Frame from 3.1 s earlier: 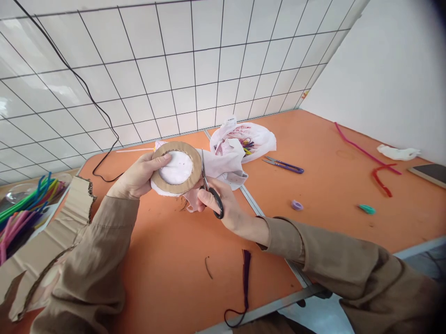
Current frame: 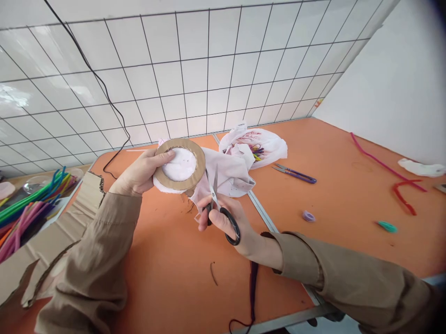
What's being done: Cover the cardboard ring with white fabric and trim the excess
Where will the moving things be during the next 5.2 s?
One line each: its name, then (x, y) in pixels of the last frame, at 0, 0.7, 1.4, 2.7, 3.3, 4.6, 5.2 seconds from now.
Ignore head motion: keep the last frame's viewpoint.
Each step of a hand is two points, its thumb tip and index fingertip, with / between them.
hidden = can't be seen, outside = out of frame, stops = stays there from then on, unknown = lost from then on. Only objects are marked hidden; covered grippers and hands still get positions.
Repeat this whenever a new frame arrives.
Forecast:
cardboard ring: (179, 164) (183, 171) (184, 176) (171, 177) (179, 177) stops
white fabric: (221, 174) (218, 187) (220, 185) (210, 188) (211, 189) stops
black-handled scissors: (217, 204) (244, 158) (241, 159) (216, 247) (208, 261) (196, 233) (198, 242)
left hand: (178, 150)/(183, 155) (182, 157)/(188, 162) (185, 162)/(189, 165) (175, 165)/(181, 164) (182, 165)/(191, 162) stops
right hand: (208, 211)/(203, 211) (223, 168)/(230, 143) (230, 168)/(227, 163) (228, 250)/(214, 240) (220, 268)/(203, 254) (209, 237)/(200, 229) (215, 243)/(211, 241)

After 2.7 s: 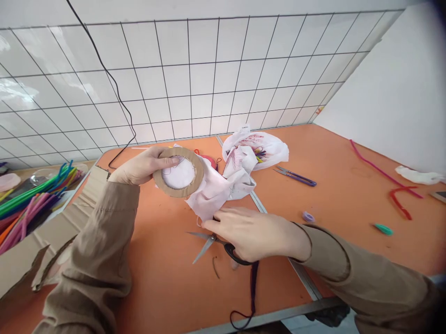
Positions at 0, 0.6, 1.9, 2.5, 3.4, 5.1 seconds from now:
cardboard ring: (178, 173) (186, 173) stops
black-handled scissors: (218, 242) (210, 255) (199, 228) (201, 237) (193, 228) (193, 230)
left hand: (183, 161)/(188, 161) (190, 161)/(197, 159) (191, 156)/(196, 157) (190, 158)/(198, 157) (193, 159)/(198, 162) (191, 160)/(197, 161)
right hand: (230, 245)/(217, 236) (223, 262)/(205, 248) (211, 233)/(203, 224) (218, 238)/(213, 236) (210, 226)/(211, 236) (218, 167)/(206, 150)

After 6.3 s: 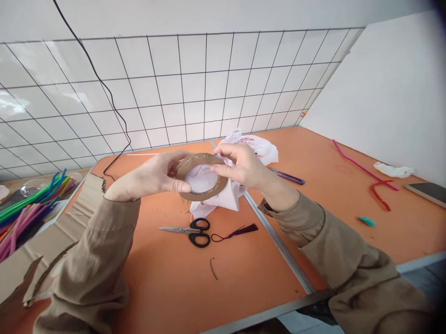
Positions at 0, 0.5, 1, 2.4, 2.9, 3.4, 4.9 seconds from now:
cardboard ring: (201, 177) (204, 166) (193, 179) (199, 175) (199, 169) (202, 164) (204, 167)
left hand: (199, 189)/(205, 165) (196, 161)/(200, 152) (196, 167)/(196, 167) (194, 148)/(203, 154) (185, 144)/(199, 149) (188, 153)/(185, 158) (185, 165)/(184, 168)
right hand: (204, 169)/(214, 167) (211, 154)/(215, 157) unknown

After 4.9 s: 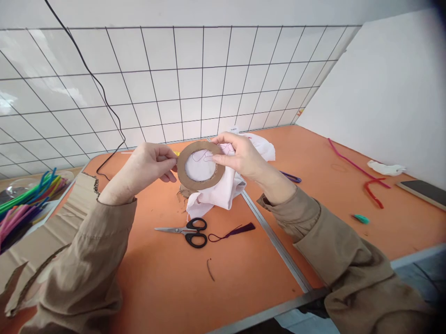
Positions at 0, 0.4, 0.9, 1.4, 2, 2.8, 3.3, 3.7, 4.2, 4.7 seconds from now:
cardboard ring: (201, 165) (199, 170) (199, 174) (203, 177) (198, 178) (202, 168) (212, 144) (215, 145) (216, 149) (218, 150)
white fabric: (217, 186) (216, 189) (217, 191) (218, 187) (217, 193) (217, 189) (221, 176) (221, 177) stops
left hand: (180, 163)/(180, 166) (176, 162)/(177, 165) (173, 163)/(175, 163) (171, 162)/(172, 163) (195, 169)/(191, 176) (181, 144)/(178, 166) (210, 171)/(210, 168) (207, 171)/(208, 167) (202, 173)/(201, 161) (201, 172)/(203, 166)
right hand: (211, 157)/(210, 147) (208, 165)/(200, 153) (212, 167)/(200, 160) (214, 168)/(196, 154) (212, 169)/(194, 157) (213, 155)/(222, 152) (226, 134)/(240, 137) (228, 136)/(240, 137) (228, 139)/(224, 130) (227, 140)/(224, 131)

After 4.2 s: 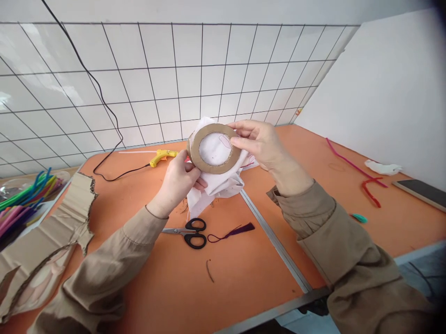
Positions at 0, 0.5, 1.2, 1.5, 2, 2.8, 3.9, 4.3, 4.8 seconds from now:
cardboard ring: (215, 148) (217, 150) (217, 149) (216, 148) (217, 150) (196, 165) (187, 153) stops
left hand: (201, 173)/(201, 161) (200, 172)/(203, 165) (204, 174)/(205, 167) (206, 174)/(207, 166) (209, 164)/(205, 169) (197, 149)/(196, 149) (186, 143)/(185, 146) stops
right hand: (228, 139)/(223, 129) (226, 139)/(223, 130) (225, 137)/(224, 134) (226, 136)/(225, 134) (226, 137)/(224, 131) (220, 154)/(211, 145) (210, 158)/(215, 153) (210, 154)/(210, 143) (210, 153)/(212, 143)

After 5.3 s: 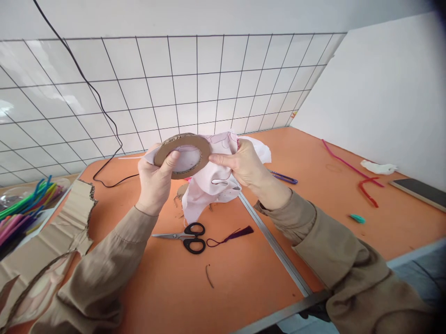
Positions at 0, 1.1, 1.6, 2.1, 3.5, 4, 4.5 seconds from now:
cardboard ring: (183, 156) (184, 157) (183, 156) (186, 160) (194, 173) (197, 172) (198, 172)
white fabric: (210, 176) (210, 182) (209, 181) (209, 181) (213, 191) stops
left hand: (181, 148)/(179, 152) (181, 146)/(179, 141) (183, 149)/(182, 143) (186, 158)/(183, 155) (197, 156)/(197, 157) (189, 152)/(199, 155) (177, 152)/(179, 160)
right hand: (206, 158)/(213, 151) (200, 163)/(211, 166) (205, 156)/(213, 159) (210, 155)/(214, 150) (214, 148)/(216, 156) (203, 160)/(212, 165) (203, 162)/(220, 165)

